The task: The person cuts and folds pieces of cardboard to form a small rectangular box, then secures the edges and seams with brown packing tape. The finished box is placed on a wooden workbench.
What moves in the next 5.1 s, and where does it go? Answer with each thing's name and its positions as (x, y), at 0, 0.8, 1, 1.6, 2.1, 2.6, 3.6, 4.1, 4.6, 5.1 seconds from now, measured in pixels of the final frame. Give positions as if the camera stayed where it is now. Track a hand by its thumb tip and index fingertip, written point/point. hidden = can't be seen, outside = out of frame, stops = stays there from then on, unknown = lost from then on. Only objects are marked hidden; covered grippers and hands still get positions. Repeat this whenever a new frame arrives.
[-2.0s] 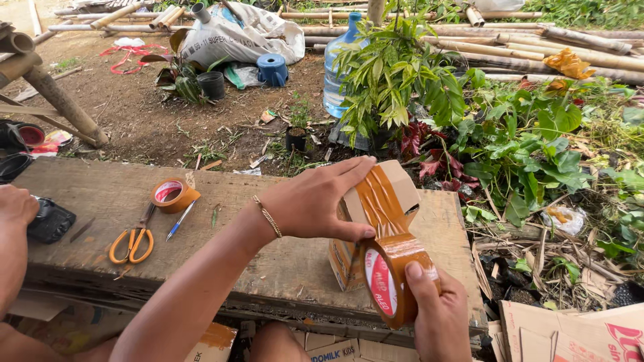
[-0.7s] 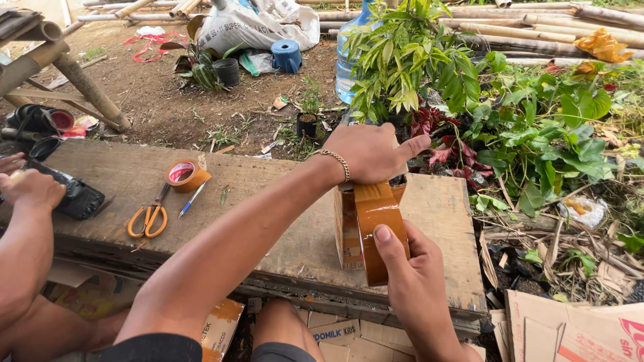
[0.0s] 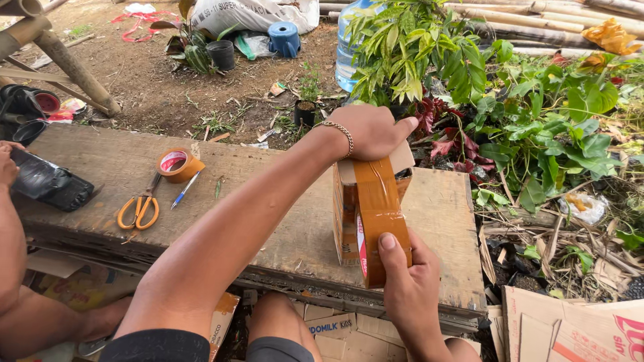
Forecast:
tall taped cardboard box: (362, 199) (367, 211) (368, 206) (375, 162) (366, 166) (362, 172) (362, 172) (362, 172) (362, 172) (355, 179)
brown packing tape roll: (382, 247) (375, 274) (378, 267) (379, 268) (374, 253) (373, 257) (376, 259) (372, 261) (372, 259) (353, 277)
thin metal cutter blade: hidden hidden hidden hidden (401, 271) (430, 252) (391, 192) (428, 224) (441, 258) (441, 258)
left hand: (414, 121)/(379, 146) (440, 156)/(393, 151) (430, 157)/(394, 151) (453, 194)/(391, 150) (438, 180)/(382, 147) (379, 234)/(352, 208) (373, 227)/(369, 213) (371, 225)/(367, 211) (373, 231)/(367, 214) (364, 246)/(359, 233)
right hand: (389, 237)/(375, 228) (384, 245)/(370, 248) (381, 241)/(364, 243) (390, 257)/(390, 267) (407, 292)/(415, 276) (433, 264)/(437, 257) (423, 211)/(397, 200) (448, 233)/(443, 229) (390, 192)/(420, 126) (350, 208)/(366, 141)

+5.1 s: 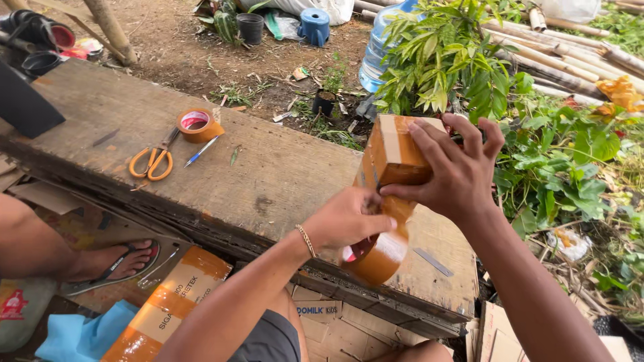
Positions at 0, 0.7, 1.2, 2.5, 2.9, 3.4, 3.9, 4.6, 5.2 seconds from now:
tall taped cardboard box: (397, 163) (385, 175) (396, 178) (382, 174) (418, 183) (446, 198) (429, 206) (445, 216) (447, 209)
brown packing tape roll: (375, 253) (363, 293) (306, 274) (314, 245) (302, 230) (379, 176) (396, 155) (363, 173) (391, 287)
left hand: (391, 227)/(384, 217) (374, 267)/(376, 249) (309, 250)/(315, 243) (297, 223)/(300, 204) (283, 214)/(281, 197) (376, 164)/(368, 145) (391, 161)/(387, 145) (370, 164)/(348, 141) (370, 264)/(362, 247)
right hand: (384, 190)/(415, 131) (410, 202)/(420, 123) (417, 196)/(414, 159) (351, 197)/(419, 181) (374, 190)/(449, 197) (405, 210)/(492, 195) (401, 231)/(467, 198) (415, 244)/(529, 227) (384, 315)/(413, 278)

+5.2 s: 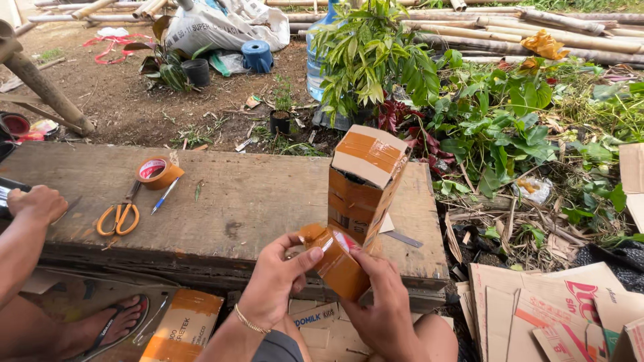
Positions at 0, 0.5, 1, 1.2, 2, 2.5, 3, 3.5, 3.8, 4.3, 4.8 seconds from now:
tall taped cardboard box: (362, 186) (362, 186) (362, 186) (362, 186) (362, 186) (362, 186) (359, 190) (354, 184) (360, 185) (376, 190) (390, 189)
brown packing tape roll: (340, 266) (355, 287) (374, 267) (377, 275) (447, 170) (443, 171) (439, 176) (445, 178) (442, 180) (471, 203) (471, 231)
left hand: (318, 251)/(312, 239) (313, 257)/(319, 242) (339, 226)/(342, 229) (344, 221)/(345, 226) (339, 118)/(338, 128) (342, 132)/(339, 145) (347, 152)/(337, 174) (318, 140)/(355, 111) (350, 170)/(346, 83) (403, 220)/(424, 111) (398, 214)/(413, 153)
right hand: (343, 295)/(356, 252) (374, 327)/(356, 276) (385, 314)/(381, 254) (376, 315)/(388, 250) (437, 157)/(443, 126) (430, 157)/(434, 128) (425, 162)/(424, 133) (430, 165)/(428, 136) (430, 168)/(428, 139) (447, 182)/(439, 161) (461, 236)/(517, 142)

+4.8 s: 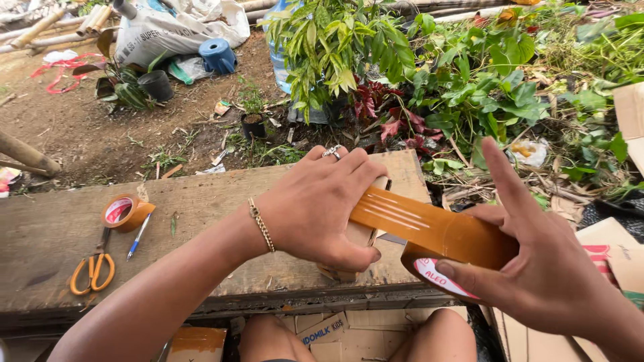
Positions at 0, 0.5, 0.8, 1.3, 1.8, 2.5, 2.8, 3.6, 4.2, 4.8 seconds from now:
tall taped cardboard box: (357, 223) (359, 227) (357, 205) (359, 196) (351, 206) (339, 183) (344, 169) (352, 178) stops
brown packing tape roll: (458, 259) (417, 267) (383, 275) (371, 284) (364, 287) (369, 283) (371, 276) (371, 276) (375, 272) (372, 281)
thin metal cutter blade: (392, 239) (392, 239) (392, 239) (392, 239) (392, 239) (392, 239) (392, 239) (420, 221) (416, 227) (402, 224)
left hand: (370, 257)/(376, 176) (370, 260)/(390, 173) (343, 234)/(389, 190) (353, 213)/(389, 195) (353, 146)/(350, 158) (431, 192)/(371, 142) (431, 182)/(370, 137) (346, 209)/(329, 195) (372, 253)/(348, 234) (366, 248)/(375, 246)
right hand: (447, 267)/(496, 144) (412, 281)/(485, 198) (358, 286)/(442, 232) (370, 277)/(432, 248) (362, 274)/(354, 264) (365, 289)/(364, 282) (417, 256)/(414, 241) (416, 241)/(425, 235) (424, 235)/(434, 227) (445, 233)/(425, 220)

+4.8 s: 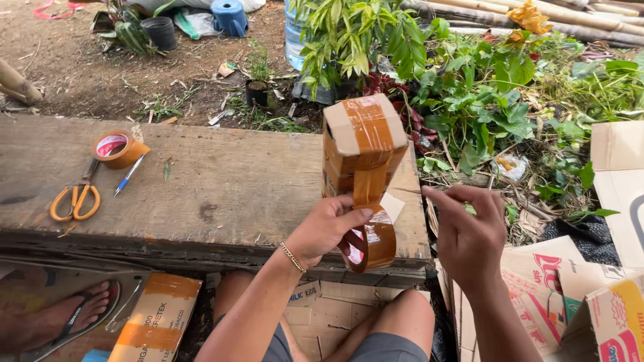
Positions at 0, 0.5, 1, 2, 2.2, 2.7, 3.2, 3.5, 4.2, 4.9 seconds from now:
tall taped cardboard box: (362, 151) (362, 151) (362, 151) (351, 149) (351, 149) (349, 151) (350, 167) (349, 162) (354, 167) (354, 167)
brown packing tape roll: (368, 242) (366, 245) (360, 251) (358, 242) (352, 242) (350, 238) (326, 285) (325, 279) (326, 270) (345, 309)
thin metal cutter blade: (408, 191) (379, 174) (397, 172) (392, 228) stops
left hand: (368, 211)/(375, 213) (366, 210)/(374, 216) (362, 214)/(366, 221) (364, 210)/(371, 213) (360, 208)/(365, 213) (357, 207)/(361, 212) (338, 261)/(355, 260) (327, 256)/(349, 234) (306, 261)/(308, 227) (307, 263)/(321, 278)
right hand: (445, 205)/(431, 189) (409, 190)/(386, 174) (423, 184)/(410, 173) (372, 171)/(364, 104) (377, 173)/(362, 108) (356, 173)/(362, 111) (367, 189)/(367, 119) (373, 178)/(360, 112) (316, 295)/(347, 257) (358, 345)/(359, 298)

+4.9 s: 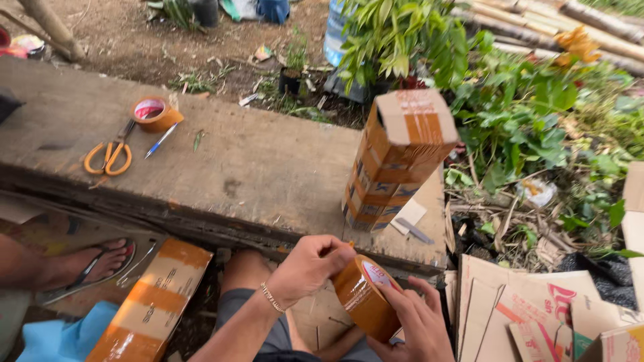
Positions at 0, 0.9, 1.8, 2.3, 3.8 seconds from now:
brown packing tape roll: (369, 297) (404, 282) (551, 95) (535, 103) (487, 137)
left hand: (340, 245)/(349, 262) (330, 220)/(336, 227) (355, 98)/(355, 126) (359, 114)/(356, 144) (367, 133)/(366, 158)
right hand: (375, 334)/(385, 288) (398, 312)/(406, 253) (545, 30)/(533, 61) (521, 51)/(517, 81) (517, 100)/(503, 118)

